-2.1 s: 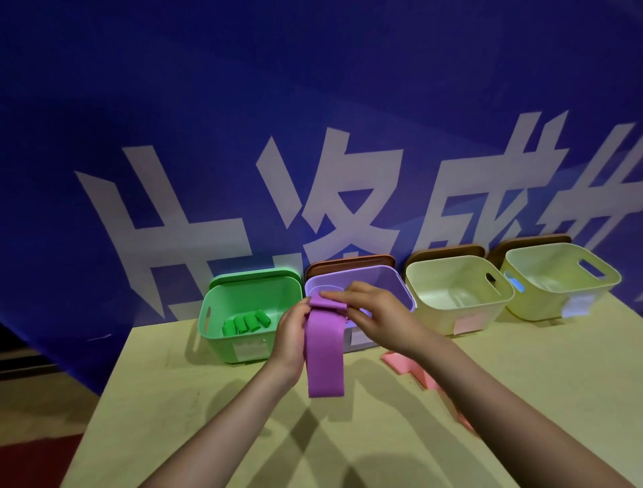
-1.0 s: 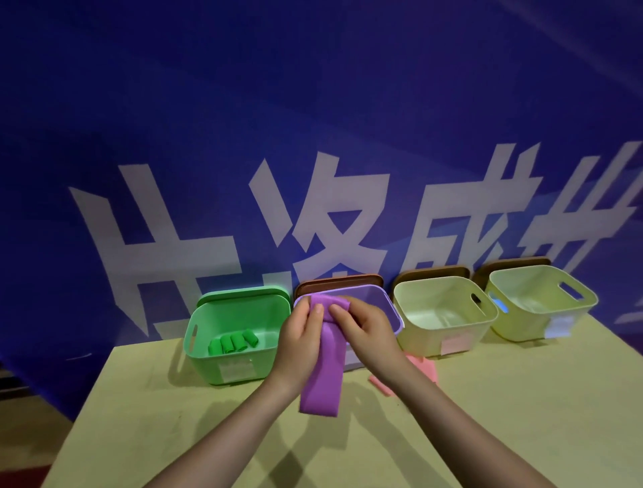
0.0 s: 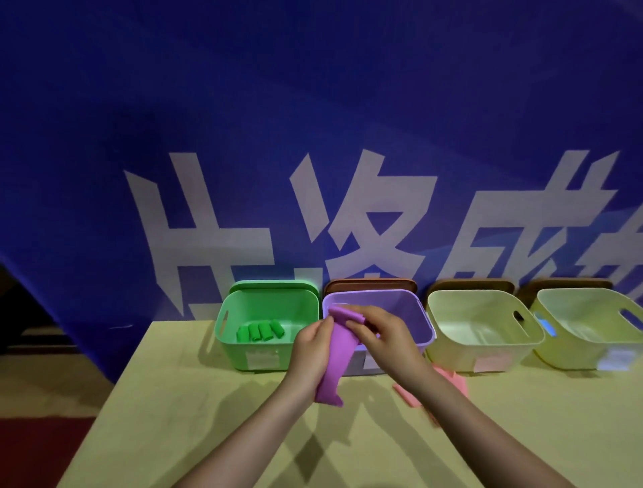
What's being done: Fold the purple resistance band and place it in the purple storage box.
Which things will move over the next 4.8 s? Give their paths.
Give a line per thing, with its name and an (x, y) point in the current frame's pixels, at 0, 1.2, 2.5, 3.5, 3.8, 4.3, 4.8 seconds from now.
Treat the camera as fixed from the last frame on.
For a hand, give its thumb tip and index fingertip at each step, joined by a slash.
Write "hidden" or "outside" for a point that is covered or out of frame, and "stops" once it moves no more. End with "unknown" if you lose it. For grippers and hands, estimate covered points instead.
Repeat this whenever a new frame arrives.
purple resistance band: (338, 352) (347, 344) (351, 340) (361, 332) (346, 333) (355, 327) (353, 334)
left hand: (331, 316)/(345, 327) (343, 308)/(347, 322) (344, 312)/(367, 329) (352, 344)/(362, 355) (335, 334)/(354, 344) (348, 332)/(362, 332) (351, 338)/(362, 340)
right hand: (347, 318)/(337, 304) (350, 317)/(345, 329) (366, 329)/(354, 310) (368, 321)/(363, 329) (352, 333)/(341, 324) (360, 321)/(358, 328) (359, 322)/(354, 350)

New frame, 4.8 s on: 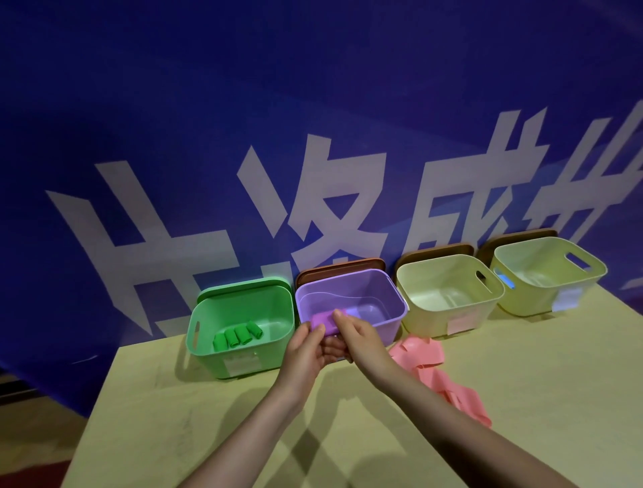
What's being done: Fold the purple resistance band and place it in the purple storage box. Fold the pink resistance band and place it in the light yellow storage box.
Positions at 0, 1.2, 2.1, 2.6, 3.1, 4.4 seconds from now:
purple resistance band: (325, 322) (349, 347) (333, 296) (351, 304) (347, 313) (352, 312)
pink resistance band: (457, 395) (457, 395) (457, 395) (457, 395) (457, 395) (441, 395)
left hand: (324, 327)/(335, 326) (342, 339)/(349, 368) (327, 300)/(331, 296) (302, 298)/(297, 288) (298, 305)/(298, 291) (420, 372)/(424, 368)
right hand: (330, 309)/(328, 338) (351, 329)/(358, 357) (335, 298)/(338, 303) (354, 301)/(354, 306) (351, 309)/(352, 311) (463, 396)/(465, 396)

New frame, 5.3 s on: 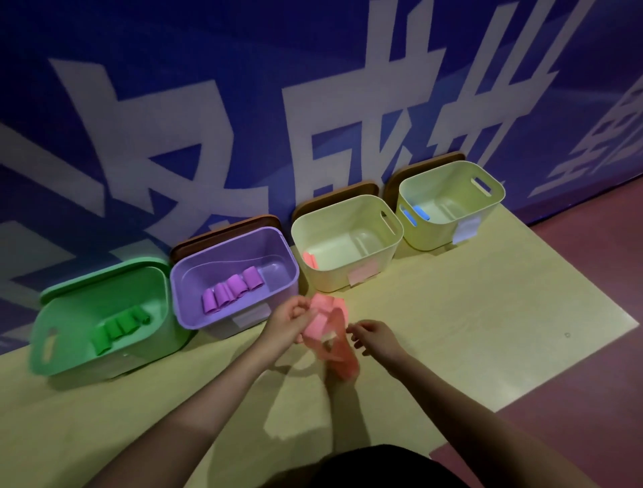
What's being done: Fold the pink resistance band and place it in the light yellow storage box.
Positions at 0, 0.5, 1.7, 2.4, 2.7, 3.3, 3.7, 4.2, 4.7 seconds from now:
pink resistance band: (330, 337) (212, 337) (153, 364) (128, 349) (75, 342) (122, 338) (135, 332) (155, 371) (161, 393)
left hand: (315, 310)/(316, 312) (210, 293)/(210, 271) (113, 297)/(128, 300) (6, 270)/(32, 252) outside outside/(9, 267) outside/(4, 274) (123, 315)/(173, 306) (146, 336)/(164, 331)
right hand: (350, 326)/(348, 341) (222, 316)/(219, 318) (150, 306)/(148, 319) (155, 362)/(163, 376) (182, 369)/(191, 388) (232, 354)/(237, 369) (252, 354)/(255, 376) (210, 323)/(204, 307) (158, 333)/(142, 335)

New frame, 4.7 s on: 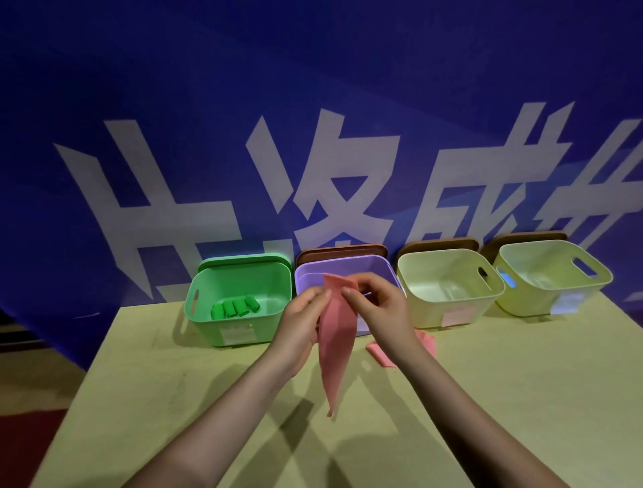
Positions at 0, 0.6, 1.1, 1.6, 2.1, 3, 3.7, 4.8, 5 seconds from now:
pink resistance band: (337, 335) (336, 353) (328, 316) (337, 341) (344, 333) (340, 345) (344, 335) (343, 336) (342, 330)
left hand: (328, 293)/(341, 292) (324, 288)/(344, 297) (328, 287)/(340, 288) (336, 293)/(344, 292) (337, 300)/(346, 298) (336, 299)/(338, 310) (338, 294)/(352, 299) (340, 286)/(347, 290) (335, 302)/(345, 302)
right hand: (343, 290)/(340, 285) (353, 302)/(338, 295) (338, 290)/(337, 298) (344, 290)/(344, 298) (356, 299)/(347, 293) (342, 306)/(348, 317) (352, 304)/(347, 296) (349, 292)/(345, 295) (349, 300)/(341, 289)

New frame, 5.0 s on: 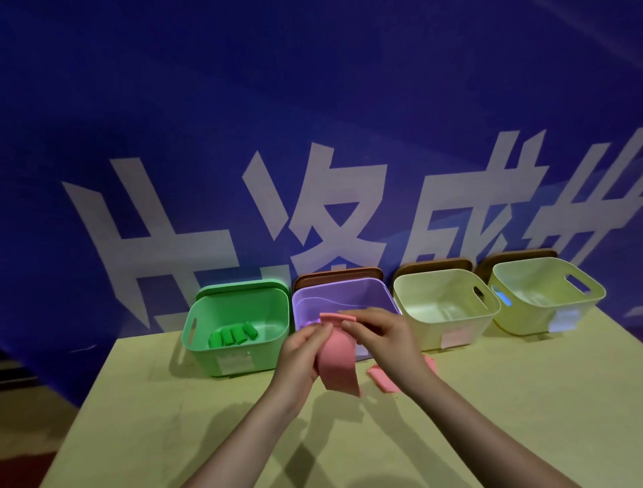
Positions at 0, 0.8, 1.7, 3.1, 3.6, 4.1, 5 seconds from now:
pink resistance band: (338, 353) (355, 363) (431, 356) (470, 309) (462, 339) (488, 347) (461, 323)
left hand: (330, 325)/(340, 325) (357, 331)/(365, 331) (418, 321)/(438, 323) (456, 282)/(462, 285) (461, 303)/(475, 308) (482, 299)/(491, 311) (454, 289)/(463, 315)
right hand: (343, 323)/(335, 311) (366, 338)/(363, 335) (439, 326)/(423, 315) (472, 288)/(463, 282) (476, 305)/(467, 295) (503, 310)/(488, 299) (467, 296)/(463, 300)

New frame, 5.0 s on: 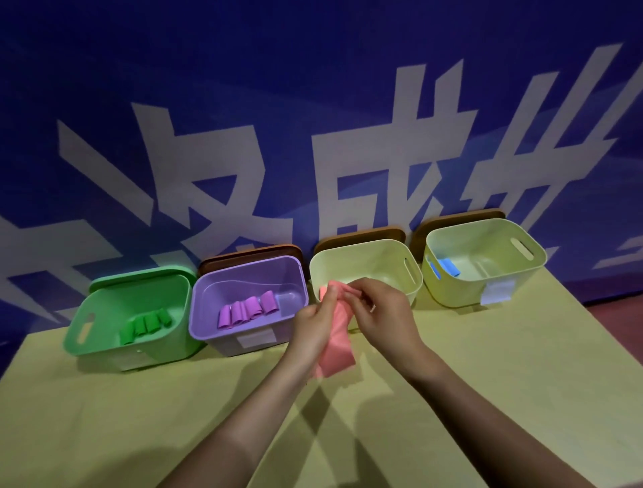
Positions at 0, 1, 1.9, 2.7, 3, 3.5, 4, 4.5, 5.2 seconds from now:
pink resistance band: (338, 322) (349, 318) (353, 313) (343, 327) (343, 328) (355, 326) (357, 322) (357, 313) (353, 319)
left hand: (334, 282)/(348, 310) (339, 287)/(354, 291) (342, 286)/(363, 291) (342, 292)/(358, 310) (340, 298)/(360, 312) (349, 299)/(360, 303) (354, 297)/(362, 308) (355, 303)/(362, 312) (344, 294)/(360, 306)
right hand: (345, 291)/(344, 295) (356, 295)/(347, 293) (354, 299)/(354, 303) (351, 305)/(351, 305) (357, 313)/(342, 300) (359, 314)/(358, 316) (364, 310)/(355, 309) (367, 302)/(360, 300) (360, 308)/(351, 291)

